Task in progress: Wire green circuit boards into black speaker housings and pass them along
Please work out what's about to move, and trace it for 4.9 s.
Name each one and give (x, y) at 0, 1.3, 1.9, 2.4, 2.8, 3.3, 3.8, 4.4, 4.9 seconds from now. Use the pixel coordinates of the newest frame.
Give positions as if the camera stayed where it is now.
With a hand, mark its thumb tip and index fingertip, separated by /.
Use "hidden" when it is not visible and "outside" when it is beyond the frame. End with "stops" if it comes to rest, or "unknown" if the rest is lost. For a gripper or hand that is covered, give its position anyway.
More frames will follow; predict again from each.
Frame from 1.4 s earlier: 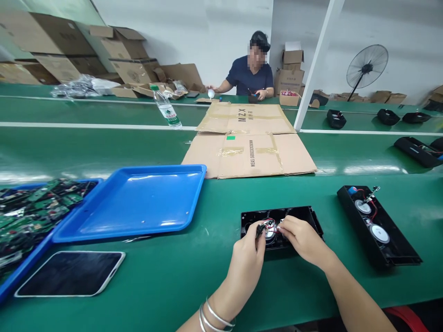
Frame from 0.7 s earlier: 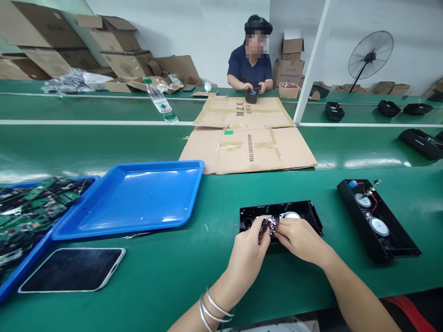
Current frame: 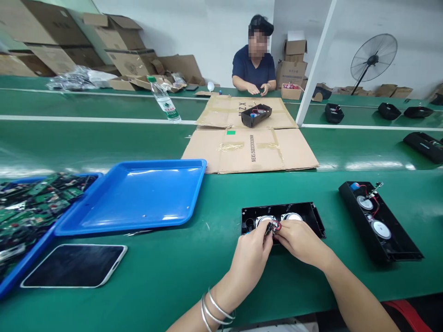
green circuit board: (269, 229) (265, 219) (280, 219) (279, 219) (282, 214) (279, 215) stops
left hand: (269, 232)/(273, 229) (273, 224)/(271, 215) (269, 215)/(273, 207) (262, 212)/(266, 215) (223, 207)/(225, 210) (257, 220)/(262, 212) (266, 212)/(268, 211) stops
right hand: (276, 234)/(276, 237) (277, 227)/(276, 213) (280, 224)/(273, 221) (280, 226)/(277, 227) (282, 224)/(279, 224) (284, 222)/(275, 212) (282, 224)/(272, 213) (282, 224)/(274, 211) (283, 223)/(274, 210)

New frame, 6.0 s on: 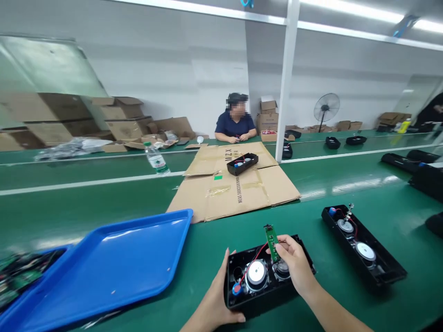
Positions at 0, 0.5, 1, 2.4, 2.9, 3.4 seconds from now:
black speaker housing: (269, 277) (207, 249) (117, 209) (218, 275) (226, 269) (251, 247)
green circuit board: (272, 243) (291, 223) hidden (268, 272) (261, 289) (238, 273)
right hand: (275, 243)/(272, 243) (297, 227)/(289, 222) (270, 249)/(265, 241) outside/(245, 259) (255, 292)/(255, 248) (269, 267)/(266, 238)

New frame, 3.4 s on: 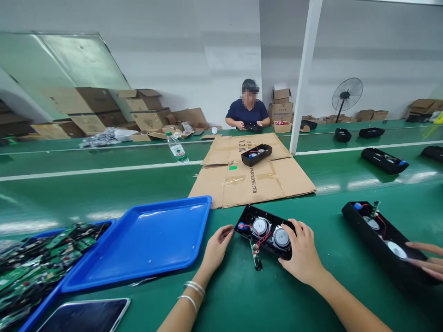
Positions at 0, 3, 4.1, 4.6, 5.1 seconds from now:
black speaker housing: (267, 233) (409, 242) hidden hidden hidden
black speaker housing: (256, 155) (288, 257) (274, 248) (274, 248) hidden
empty blue tray: (144, 241) (144, 241) (144, 241) (144, 241) (150, 250)
blue tray of circuit boards: (36, 272) (36, 272) (36, 272) outside outside
left hand: (233, 230)/(233, 224) (259, 283)/(251, 267) outside unknown
right hand: (285, 254)/(282, 227) (335, 235)/(332, 230) unknown

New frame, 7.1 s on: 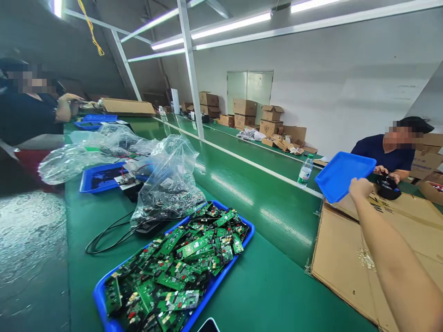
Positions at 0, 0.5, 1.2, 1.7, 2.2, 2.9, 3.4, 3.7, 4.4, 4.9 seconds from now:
empty blue tray: (344, 176) (399, 273) outside outside outside hidden hidden hidden hidden hidden
blue tray of circuit boards: (179, 269) (186, 265) (190, 264) (187, 265) (204, 250) (301, 309) (302, 307) (296, 306) stops
right hand: (352, 179)/(353, 184) outside (348, 312)/(375, 328) unknown

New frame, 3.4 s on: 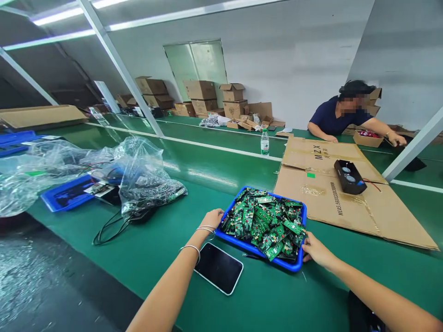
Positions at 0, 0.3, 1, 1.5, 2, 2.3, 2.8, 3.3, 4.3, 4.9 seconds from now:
green circuit board: hidden hidden hidden hidden (293, 281) (346, 303) (375, 325) outside outside outside
left hand: (225, 213)/(223, 214) (219, 221)/(219, 221) (270, 252)/(270, 234) (258, 247)/(258, 246) (296, 292)/(281, 288) (351, 318)/(333, 293) outside/(377, 322) outside outside/(376, 319) outside/(376, 327)
right hand: (303, 245)/(300, 235) (300, 243)/(299, 236) outside/(381, 312) outside outside/(390, 322) outside outside outside (385, 331)/(375, 329) outside

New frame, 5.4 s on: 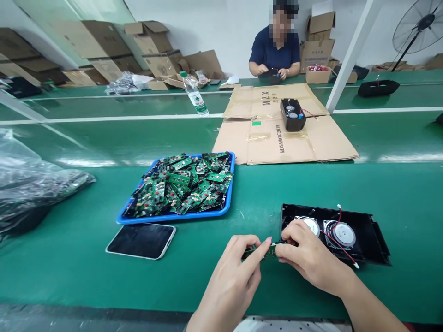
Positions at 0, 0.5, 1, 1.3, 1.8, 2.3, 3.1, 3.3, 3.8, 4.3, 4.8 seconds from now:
green circuit board: (267, 250) (281, 270) (303, 236) (300, 233) (307, 239) (319, 253) (322, 252) (322, 251) (308, 231) (299, 220) (308, 225)
left hand: (252, 259)/(272, 239) (282, 288)/(285, 263) (310, 241)/(302, 233) (308, 236)/(301, 230) (309, 238)/(308, 228) (316, 249)/(321, 237) (325, 264)/(331, 257) (319, 260)/(329, 254) (307, 238)/(312, 227) (301, 224)/(302, 212) (310, 229)/(309, 213)
right hand: (281, 253)/(280, 255) (356, 257)/(346, 238) (338, 228)/(335, 224) (335, 229)/(325, 224) (325, 242)/(324, 243) (327, 249)/(323, 252) (328, 251)/(319, 245) (328, 252)/(320, 243) (346, 226)/(340, 218) (344, 231)/(338, 232) (328, 247)/(320, 247)

